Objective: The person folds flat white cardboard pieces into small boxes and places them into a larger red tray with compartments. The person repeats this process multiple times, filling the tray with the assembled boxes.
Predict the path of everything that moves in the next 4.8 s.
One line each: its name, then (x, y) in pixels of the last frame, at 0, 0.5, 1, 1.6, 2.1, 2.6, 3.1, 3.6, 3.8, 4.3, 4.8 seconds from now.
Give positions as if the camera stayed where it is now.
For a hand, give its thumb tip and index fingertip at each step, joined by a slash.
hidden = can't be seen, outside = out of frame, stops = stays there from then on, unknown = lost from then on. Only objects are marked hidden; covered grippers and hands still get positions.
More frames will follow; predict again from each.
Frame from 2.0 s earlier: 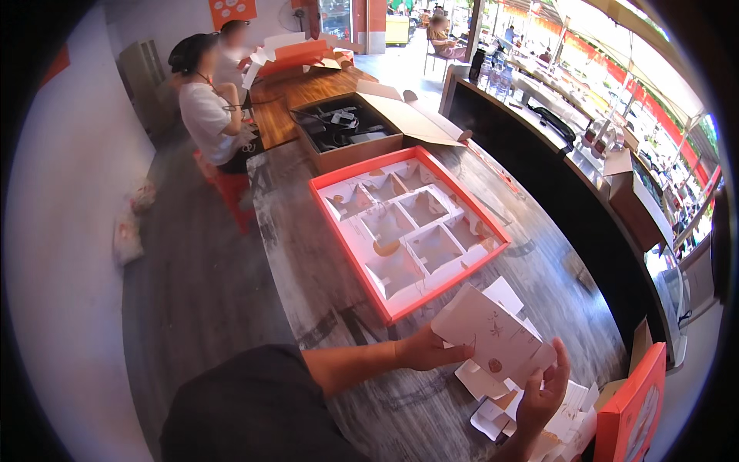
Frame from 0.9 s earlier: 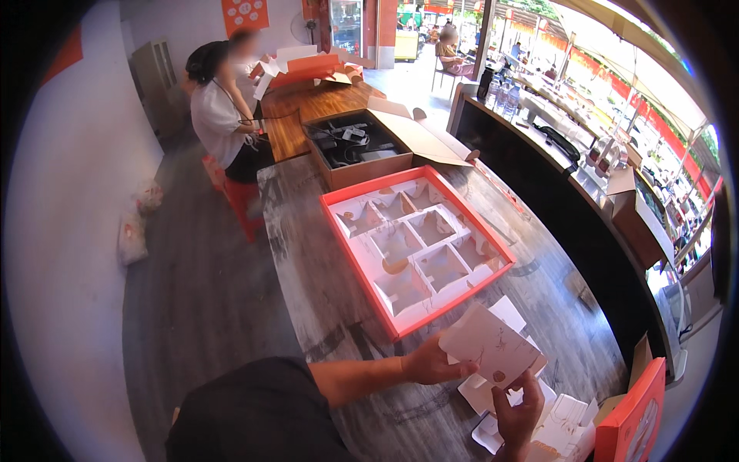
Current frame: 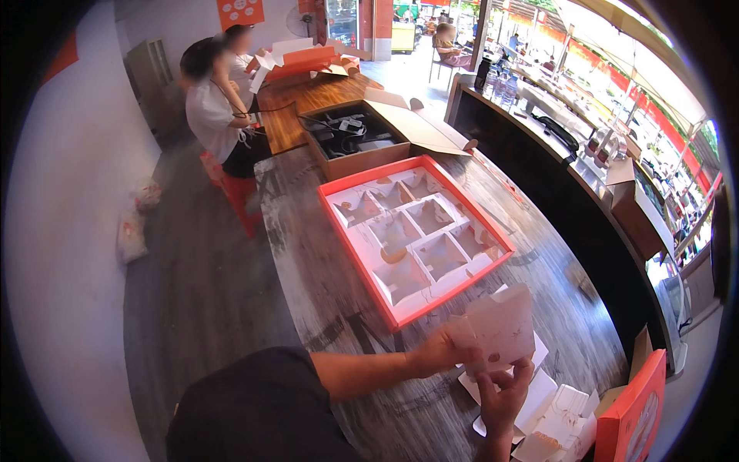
small white printed cardboard box: (499, 330) (502, 353) (542, 370) (509, 370) (488, 370) (484, 368) (477, 368) (470, 348) (469, 354) (484, 369) (474, 380)
left hand: (476, 355)/(486, 336) (477, 353)/(486, 345) (476, 357)/(486, 337) (475, 341)/(489, 338) (473, 362)/(506, 331) (478, 367)/(496, 318) (477, 361)/(492, 324) (465, 320)/(483, 305) (466, 324)/(483, 310) (468, 356)/(491, 320) (482, 347)/(480, 350)
right hand: (479, 376)/(513, 353) (493, 384)/(501, 378) (541, 394)/(550, 382) (517, 389)/(543, 364) (498, 386)/(530, 342) (474, 389)/(516, 345) (466, 386)/(510, 347) (576, 409)/(591, 361) (599, 409)/(628, 367) (483, 386)/(528, 346) (506, 369)/(518, 351)

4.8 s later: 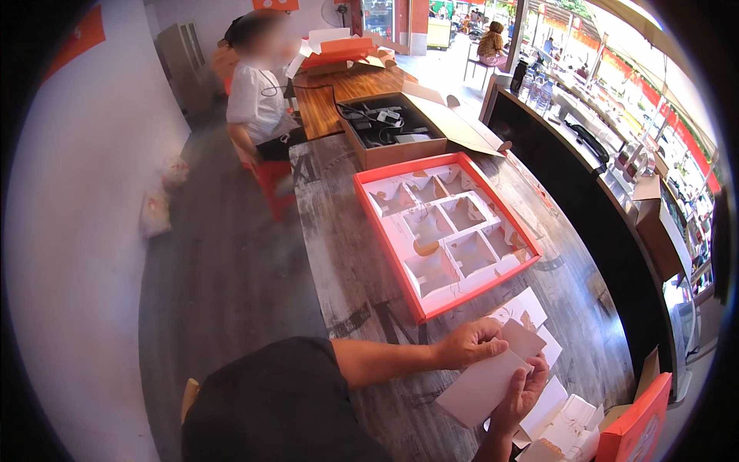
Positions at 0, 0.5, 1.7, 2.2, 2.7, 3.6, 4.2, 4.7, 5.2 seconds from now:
small white printed cardboard box: (491, 379) (480, 378) (475, 379) (501, 392) (505, 385) (495, 369) (489, 364) (484, 365) (490, 362)
left hand: (502, 347)/(500, 350) (502, 346)/(500, 332) (498, 340)/(504, 344) (489, 367)/(521, 346) (492, 383)/(513, 350) (496, 349)/(505, 337) (493, 360)/(497, 343) (476, 366)/(483, 352) (478, 363)/(487, 348)
right hand: (523, 371)/(536, 355) (519, 370)/(520, 358) (500, 375)/(509, 367) (537, 375)/(535, 366) (552, 377)/(534, 349) (510, 377)/(522, 366) (503, 372)/(511, 365) (485, 376)/(497, 373) (498, 370)/(508, 368)

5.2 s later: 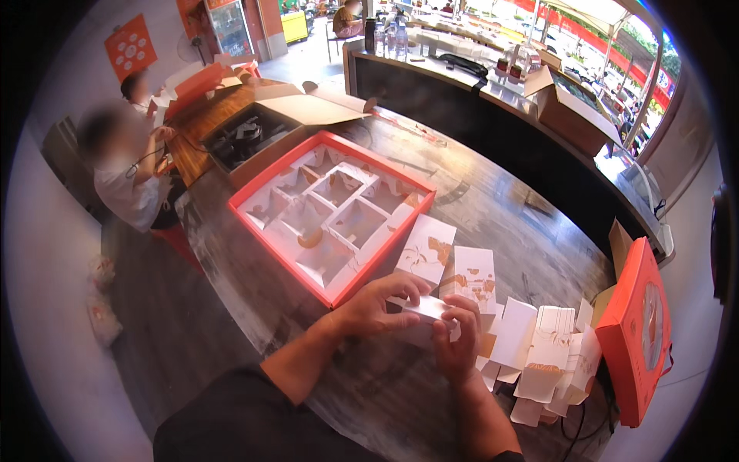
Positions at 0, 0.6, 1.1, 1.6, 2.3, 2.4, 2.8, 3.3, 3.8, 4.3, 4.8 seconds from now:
left hand: (414, 323)/(415, 305) (408, 312)/(410, 300) (403, 314)/(407, 309) (407, 322)/(407, 313) (411, 320)/(410, 310) (410, 320)/(408, 310) (407, 275)/(421, 258) (390, 246)/(404, 228) (362, 264)/(376, 246) (346, 277)/(359, 245) (379, 220)/(376, 184)

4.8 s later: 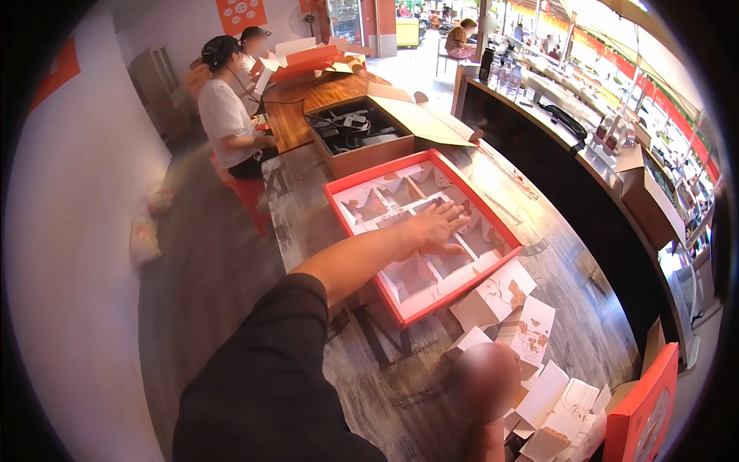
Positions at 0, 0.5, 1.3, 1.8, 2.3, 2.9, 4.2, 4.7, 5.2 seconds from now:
small white printed cardboard box: (469, 348) (469, 356) (471, 350) (465, 363) (469, 353) (456, 216) (407, 184) stops
left hand: (461, 252)/(468, 218) (470, 360)/(492, 348) (457, 353)/(467, 317) (444, 383)/(484, 335) (450, 380)/(458, 336) (441, 246)/(430, 211) (406, 192)/(396, 172) (406, 193)/(398, 171) (410, 195)/(410, 169)
right hand: (475, 365)/(488, 352) (478, 367)/(486, 356) (473, 368)/(502, 344) (490, 367)/(502, 351) (475, 399)/(509, 344) (458, 391)/(494, 350) (453, 377)/(484, 350) stops

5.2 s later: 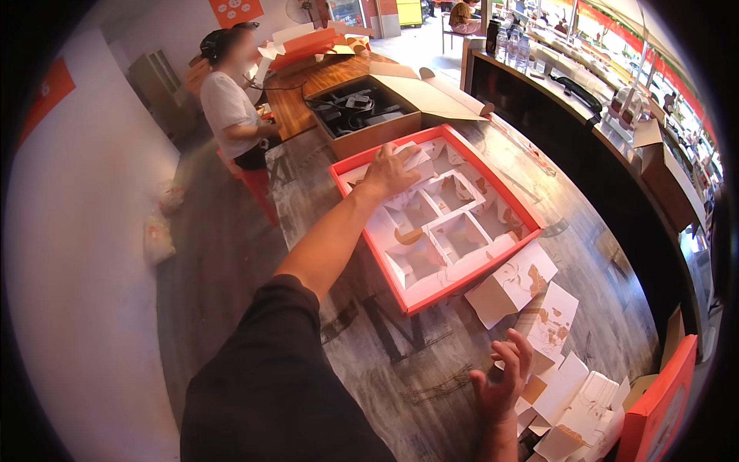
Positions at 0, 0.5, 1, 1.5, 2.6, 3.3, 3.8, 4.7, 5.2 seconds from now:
white cardboard box with gold floral print: (512, 284) (512, 284) (512, 284) (512, 284) (512, 284) (512, 284) (523, 271) (510, 300) (513, 295)
left hand: (418, 174)/(416, 147) (424, 174)/(419, 147) (429, 179)/(423, 152) (428, 188)/(420, 154) (411, 144)/(403, 117) (496, 315)/(532, 285) (515, 309)/(533, 281) (499, 307)/(504, 287) (489, 314)/(490, 262)
right hand: (464, 370)/(497, 343) (463, 371)/(496, 343) (462, 371)/(494, 343) (457, 370)/(488, 345) (459, 365)/(486, 341) (453, 368)/(469, 365) (467, 357)/(476, 348) (488, 348)/(499, 342) (507, 350)/(532, 330)

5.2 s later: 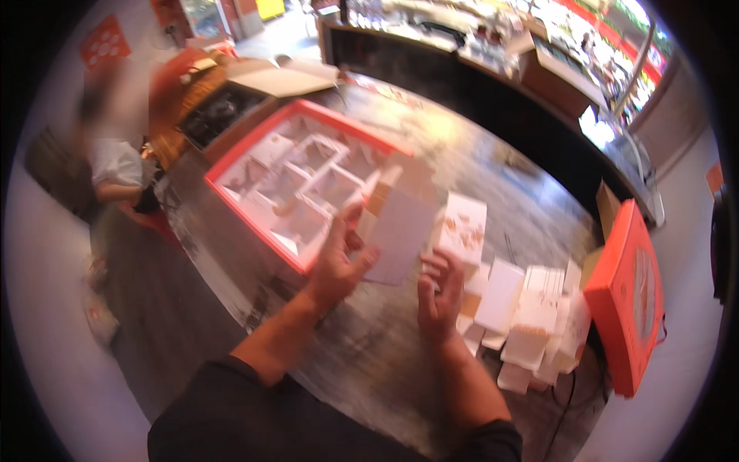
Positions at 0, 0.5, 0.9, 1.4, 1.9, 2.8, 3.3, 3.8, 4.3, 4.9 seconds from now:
white cardboard box with gold floral print: (398, 225) (410, 268) (396, 283) (389, 295) (389, 297) (381, 307) (379, 305) (387, 308) (411, 303) (394, 277)
left hand: (380, 251)/(364, 203) (382, 287)/(373, 225) (380, 285)/(380, 270) (381, 277)/(378, 276) (380, 269)/(383, 247) (386, 280)/(389, 254) (379, 271)/(387, 261) (380, 268)/(389, 268) (378, 297)/(398, 263) (375, 267)/(377, 250)
right hand: (418, 278)/(437, 251) (417, 289)/(443, 247) (409, 298)/(424, 255) (407, 295)/(412, 278) (407, 294)/(424, 272) (416, 291)/(421, 286) (398, 299)/(410, 285) (403, 294)/(410, 275) (444, 274)/(429, 270) (403, 295)/(409, 261)

